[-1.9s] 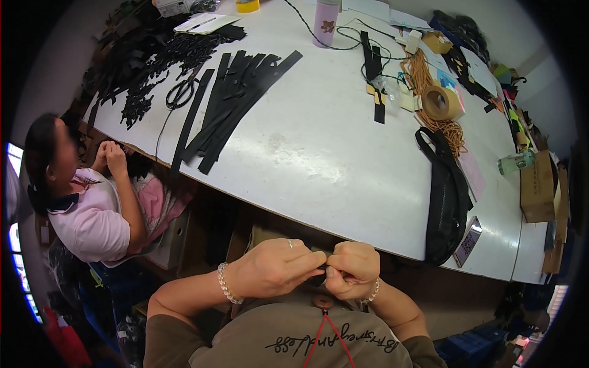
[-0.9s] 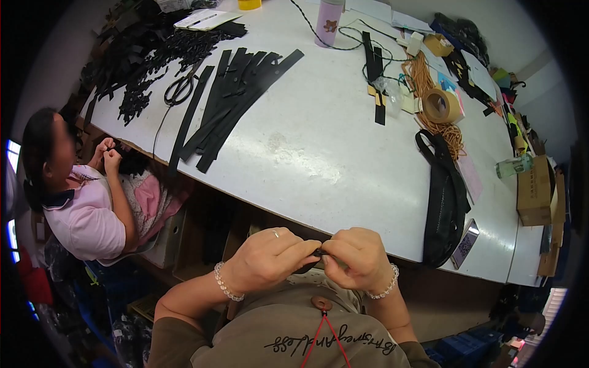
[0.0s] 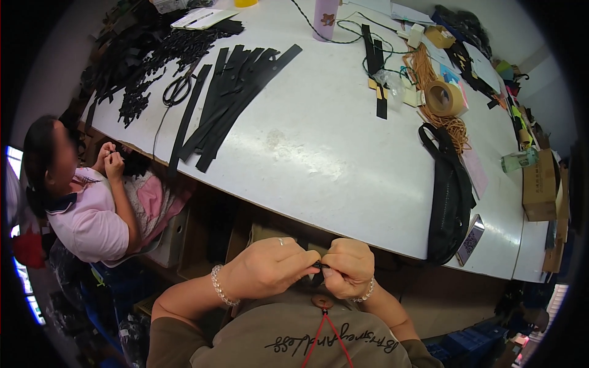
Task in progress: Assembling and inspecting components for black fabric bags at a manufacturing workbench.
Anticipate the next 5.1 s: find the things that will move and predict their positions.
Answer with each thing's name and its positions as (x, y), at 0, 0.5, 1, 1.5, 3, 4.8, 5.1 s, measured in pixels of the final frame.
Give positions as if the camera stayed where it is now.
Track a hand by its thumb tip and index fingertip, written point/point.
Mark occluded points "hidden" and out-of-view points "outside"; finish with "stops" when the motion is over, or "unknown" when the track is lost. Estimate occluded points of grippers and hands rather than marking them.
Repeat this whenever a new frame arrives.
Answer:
black zipper strip: (318, 270) (314, 272) (316, 270) (314, 273) (315, 277) (331, 257) (330, 256)
left hand: (314, 272)/(314, 259) (313, 269)/(313, 258) (311, 274)/(311, 262) (311, 272)/(312, 261) (314, 272)/(312, 266) (336, 246)/(329, 247) (334, 242)/(330, 243)
right hand: (325, 267)/(326, 265) (330, 263)/(327, 259) (327, 272)/(328, 269) (325, 266)/(325, 265) (325, 273)/(331, 275) (342, 245)/(343, 253) (342, 243)/(343, 254)

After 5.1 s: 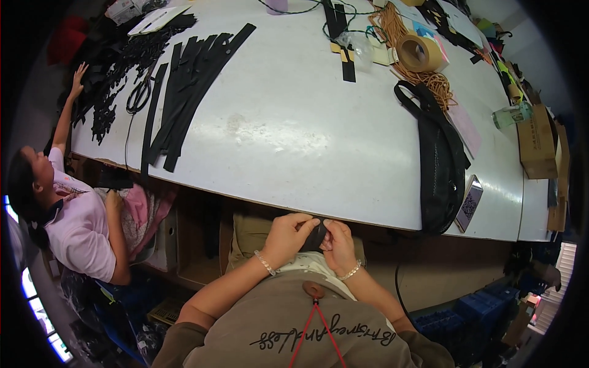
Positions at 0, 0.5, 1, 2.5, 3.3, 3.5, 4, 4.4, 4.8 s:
left hand: (317, 222)/(314, 223) (314, 223)/(313, 226) (316, 223)/(317, 225) (315, 223)/(315, 225) (311, 236)/(311, 232) (312, 237)/(312, 233) (311, 229)/(309, 229) stops
right hand: (327, 222)/(329, 233) (324, 224)/(323, 225) (325, 222)/(324, 222) (323, 221)/(323, 222) (322, 237)/(326, 232) (321, 238)/(326, 233) (322, 228)/(320, 227) (323, 224)/(322, 224) (323, 222)/(323, 224)

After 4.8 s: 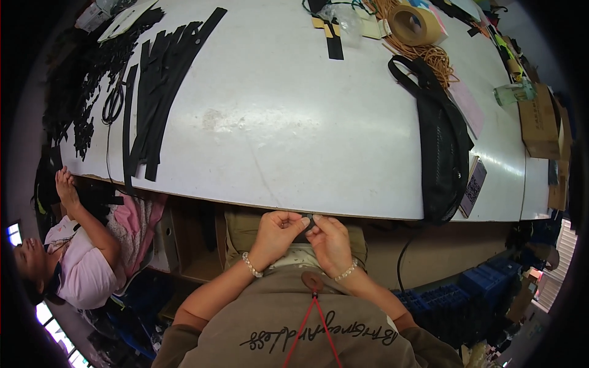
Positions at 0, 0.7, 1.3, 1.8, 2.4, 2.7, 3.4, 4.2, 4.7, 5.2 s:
black zipper strip: (305, 230) (312, 238) (307, 232) (305, 232) (304, 230) (308, 229) (313, 247) (306, 246) (295, 254) (288, 266)
left hand: (307, 222)/(305, 222) (306, 242)/(307, 239) (306, 233)/(304, 233) (307, 219)/(307, 218) (306, 222)/(305, 219) (308, 227)/(309, 221) (306, 253)/(310, 249) (305, 249)/(304, 242) (295, 248)/(293, 244) (272, 245)/(272, 246)
right hand: (319, 216)/(319, 217) (320, 239)/(323, 233) (320, 227)/(318, 224) (320, 215)/(319, 217) (318, 213)/(319, 216) (320, 219)/(320, 218) (321, 247)/(325, 242) (309, 240)/(310, 236) (305, 228)/(294, 232) (278, 248)/(269, 245)

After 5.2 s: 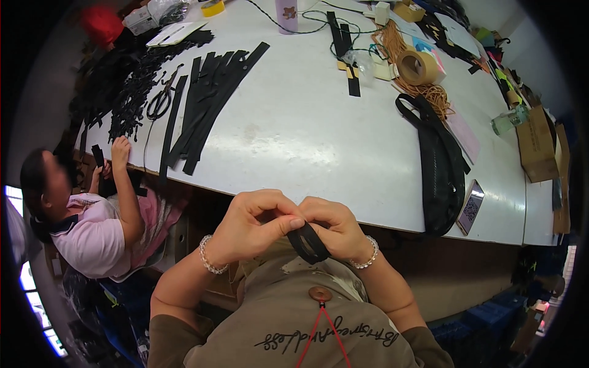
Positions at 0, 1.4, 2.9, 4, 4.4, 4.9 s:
black zipper strip: (308, 245) (305, 267) (327, 260) (330, 253) stops
left hand: (299, 223)/(298, 224) (297, 246)/(296, 248) (316, 252)/(317, 236) (323, 227)/(324, 227) stops
right hand: (302, 230)/(294, 227) (308, 256)/(303, 253) (321, 240)/(321, 235) (332, 228)/(331, 230) stops

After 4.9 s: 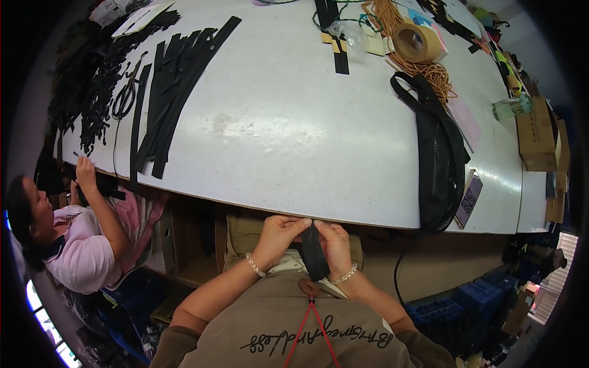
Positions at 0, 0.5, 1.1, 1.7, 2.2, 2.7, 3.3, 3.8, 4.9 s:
black zipper strip: (314, 250) (314, 253) (313, 258) (320, 261) (314, 266) (310, 260) (307, 256) (309, 255) (304, 260)
left hand: (308, 222)/(310, 221) (311, 221)/(314, 221) (308, 233)/(310, 230) (311, 267)/(308, 262) (304, 265)/(302, 255) (302, 260)/(302, 251) (298, 258)/(298, 250) (301, 262)/(300, 257) (295, 244)/(301, 238)
right hand: (318, 222)/(317, 224) (320, 224)/(316, 223) (321, 229)/(318, 228) (322, 261)/(326, 256) (317, 263)/(322, 258) (320, 257)/(320, 255) (317, 257)/(318, 253) (319, 258)/(318, 255) (311, 253)/(312, 251)

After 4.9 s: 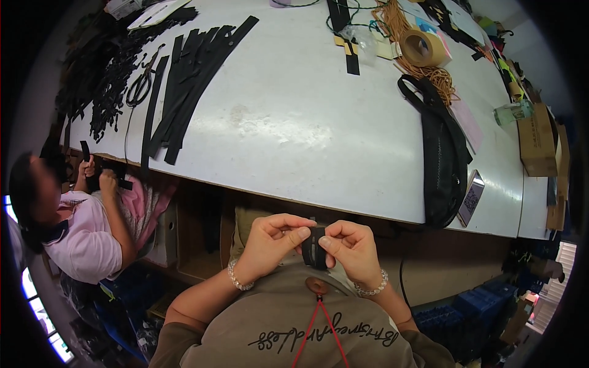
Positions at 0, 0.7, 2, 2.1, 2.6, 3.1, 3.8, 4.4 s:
black zipper strip: (315, 247) (319, 242) (317, 214) (315, 215) (316, 248) (310, 243) (307, 228) (310, 228)
left hand: (307, 231)/(312, 226) (311, 253)/(312, 243) (314, 222)/(312, 210) (313, 223)/(311, 211) (312, 230)/(311, 230) (300, 215)/(298, 223) (284, 201)/(293, 204) (298, 204)/(301, 209)
right hand: (322, 241)/(323, 239) (324, 249)/(325, 244) (324, 215)/(327, 212) (322, 216)/(326, 213) (316, 238)/(305, 239) (304, 231)/(301, 234) (317, 234)/(311, 234) unknown

